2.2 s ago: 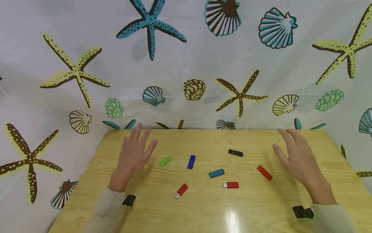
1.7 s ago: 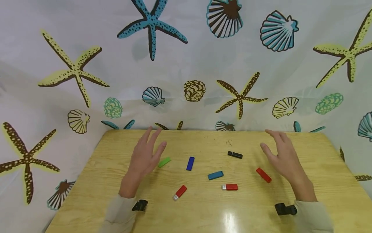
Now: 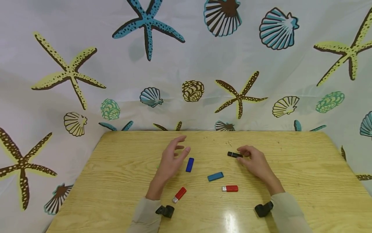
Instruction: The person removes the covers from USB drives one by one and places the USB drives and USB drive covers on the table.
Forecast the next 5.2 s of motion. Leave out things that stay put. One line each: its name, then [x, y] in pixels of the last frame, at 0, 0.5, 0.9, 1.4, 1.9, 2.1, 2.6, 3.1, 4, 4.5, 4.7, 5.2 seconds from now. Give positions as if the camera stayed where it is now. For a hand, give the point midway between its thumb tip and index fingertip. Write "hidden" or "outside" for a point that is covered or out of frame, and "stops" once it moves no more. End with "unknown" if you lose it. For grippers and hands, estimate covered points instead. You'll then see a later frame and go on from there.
black USB drive: [237, 155] [236, 156] [234, 156] [230, 157] [227, 158] [225, 161] [221, 164] [221, 163] stops
black USB cap: [230, 154] [229, 153] [227, 154] [222, 155] [219, 156] [217, 159] [212, 162] stops
left hand: [179, 139] [186, 142] [191, 143] [196, 148] [201, 152] [203, 154] stops
right hand: [223, 150] [222, 152] [220, 153] [216, 154] [213, 155] [211, 158] [207, 161] [207, 159] [209, 157] stops

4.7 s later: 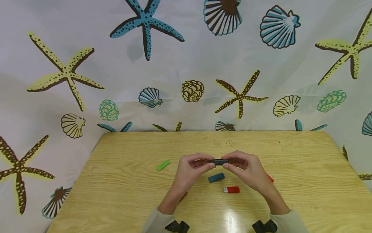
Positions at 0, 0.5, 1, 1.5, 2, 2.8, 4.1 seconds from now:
black USB drive: [221, 162] [222, 162] [222, 162] [221, 162] [231, 156] [228, 155] [225, 141]
black USB cap: [212, 162] [212, 162] [212, 162] [212, 162] [193, 153] [199, 154] [203, 141]
left hand: [202, 157] [202, 157] [202, 157] [202, 157] [185, 151] [190, 150] [192, 138]
right hand: [210, 158] [211, 158] [211, 158] [211, 158] [221, 153] [217, 153] [215, 138]

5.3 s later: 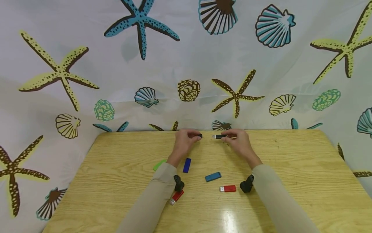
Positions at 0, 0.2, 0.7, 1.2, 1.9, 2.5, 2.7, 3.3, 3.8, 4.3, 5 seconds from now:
left hand: [190, 133] [191, 134] [192, 136] [193, 137] [192, 137] [191, 137] [190, 137] [188, 142] [181, 146] [173, 150] [162, 154]
right hand: [209, 134] [208, 135] [206, 136] [206, 137] [206, 137] [207, 135] [208, 135] [210, 139] [206, 141] [201, 145] [197, 149]

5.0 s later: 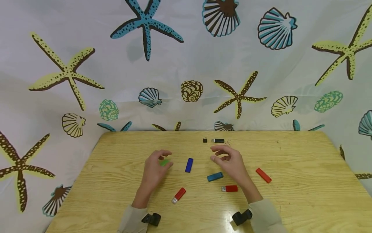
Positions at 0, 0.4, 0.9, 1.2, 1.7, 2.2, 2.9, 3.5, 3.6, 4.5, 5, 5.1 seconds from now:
green USB drive: [165, 162] [165, 162] [164, 163] [164, 163] [169, 164] [179, 163] [187, 168] [192, 167] [194, 165] [204, 166] [209, 165] [211, 166]
green USB cap: [158, 168] [158, 168] [158, 167] [158, 167] [163, 166] [172, 164] [179, 169] [184, 167] [186, 166] [196, 165] [201, 165] [202, 165]
left hand: [164, 154] [158, 157] [154, 161] [155, 161] [158, 160] [166, 160] [173, 164] [176, 161] [178, 161] [187, 160] [192, 160] [193, 160]
right hand: [199, 149] [194, 153] [190, 155] [189, 156] [188, 157] [185, 158] [179, 163] [183, 161] [184, 161] [194, 161] [199, 161] [200, 162]

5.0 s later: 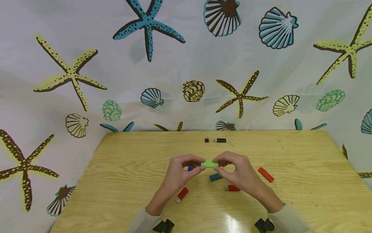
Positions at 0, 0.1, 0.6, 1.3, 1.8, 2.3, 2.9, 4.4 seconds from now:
green USB drive: [212, 164] [213, 165] [216, 165] [230, 154] [228, 150] [226, 147] [224, 144] [221, 146]
green USB cap: [203, 164] [204, 165] [205, 165] [197, 153] [201, 149] [204, 146] [205, 144] [208, 147]
left hand: [194, 160] [195, 160] [194, 159] [188, 149] [192, 145] [194, 143] [195, 141] [197, 143]
right hand: [201, 161] [202, 161] [206, 161] [218, 152] [217, 148] [214, 144] [213, 141] [210, 143]

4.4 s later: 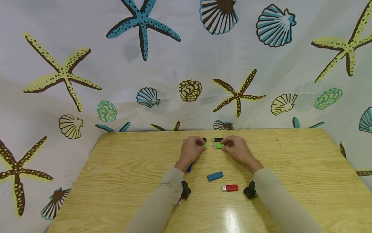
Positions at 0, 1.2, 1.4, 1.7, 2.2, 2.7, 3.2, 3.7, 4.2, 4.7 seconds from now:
left hand: [195, 143] [193, 142] [193, 142] [194, 144] [197, 147] [201, 151] [205, 155] [213, 158] [222, 162] [229, 165]
right hand: [208, 143] [215, 141] [218, 141] [221, 144] [229, 150] [235, 156] [244, 165] [246, 169] [248, 172] [247, 172]

